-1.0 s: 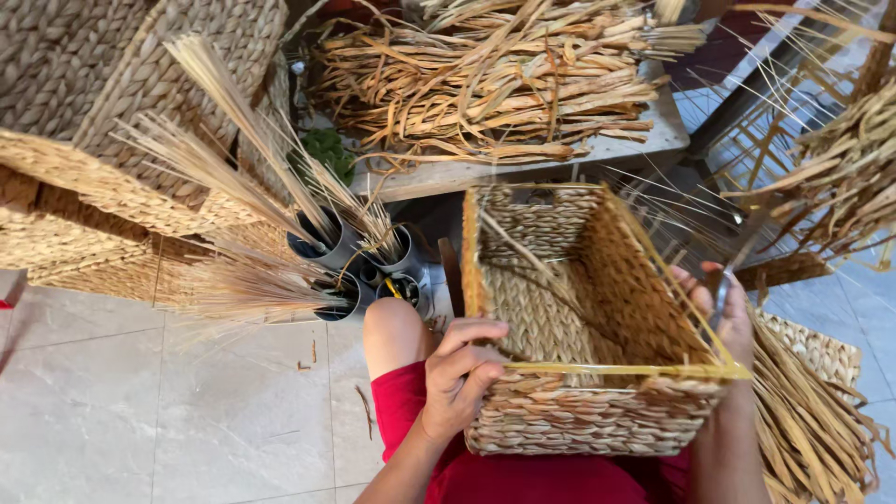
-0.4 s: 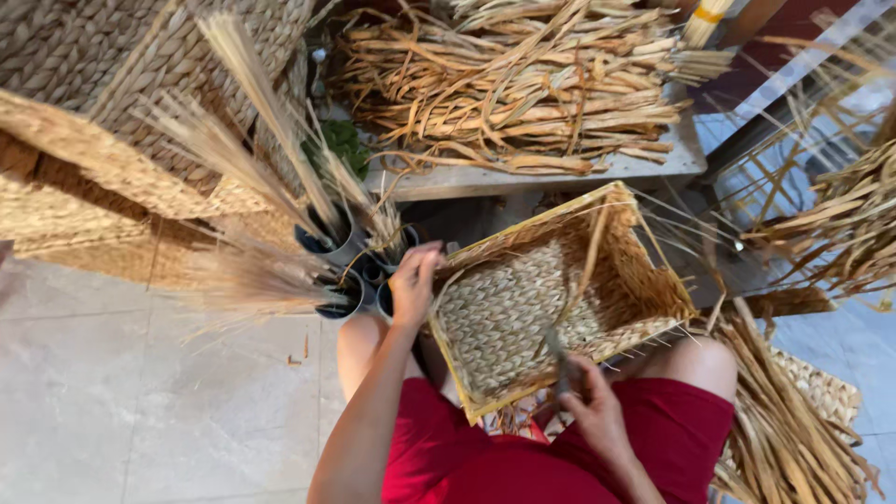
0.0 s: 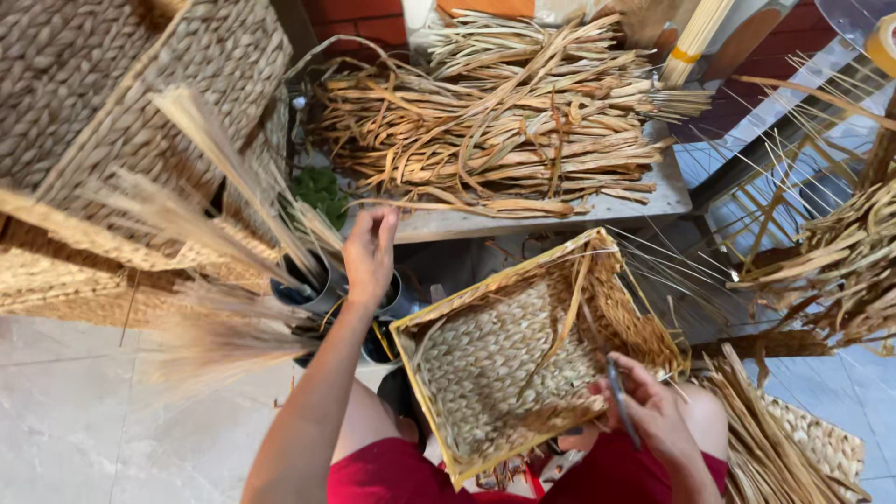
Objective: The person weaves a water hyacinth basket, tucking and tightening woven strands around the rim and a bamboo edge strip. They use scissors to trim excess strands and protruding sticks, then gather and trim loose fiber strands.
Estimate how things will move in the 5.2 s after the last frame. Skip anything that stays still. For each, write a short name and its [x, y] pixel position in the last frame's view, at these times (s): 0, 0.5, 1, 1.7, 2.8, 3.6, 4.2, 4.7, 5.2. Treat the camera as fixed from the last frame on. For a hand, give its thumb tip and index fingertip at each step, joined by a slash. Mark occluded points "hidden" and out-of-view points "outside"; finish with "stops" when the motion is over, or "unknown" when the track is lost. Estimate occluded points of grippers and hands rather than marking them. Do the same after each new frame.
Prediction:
metal scissors: [617, 389] [594, 309] [585, 309] [603, 321] [571, 353] [604, 391] [689, 385] [706, 399] [628, 417]
tied bundle of water hyacinth strands: [490, 45] [490, 45] [493, 79] outside [487, 277] [423, 289] [414, 315] [525, 89] hidden
single water hyacinth strand: hidden hidden hidden hidden hidden [540, 409] [619, 373] [647, 398] [576, 408]
left hand: [397, 197]/[398, 197] [522, 52]/[513, 11] [530, 58]/[522, 19] outside [486, 391]/[471, 329] [436, 348]/[440, 315] [414, 346]/[442, 319] [485, 69]/[465, 45] [573, 361]/[587, 363]
right hand: [602, 385]/[599, 345] [583, 315]/[570, 293] [577, 307]/[561, 294] [571, 324]/[575, 287] [524, 386]/[544, 342] [570, 437]/[572, 390] [651, 423]/[655, 378] [665, 427]/[671, 392] [599, 440]/[604, 408]

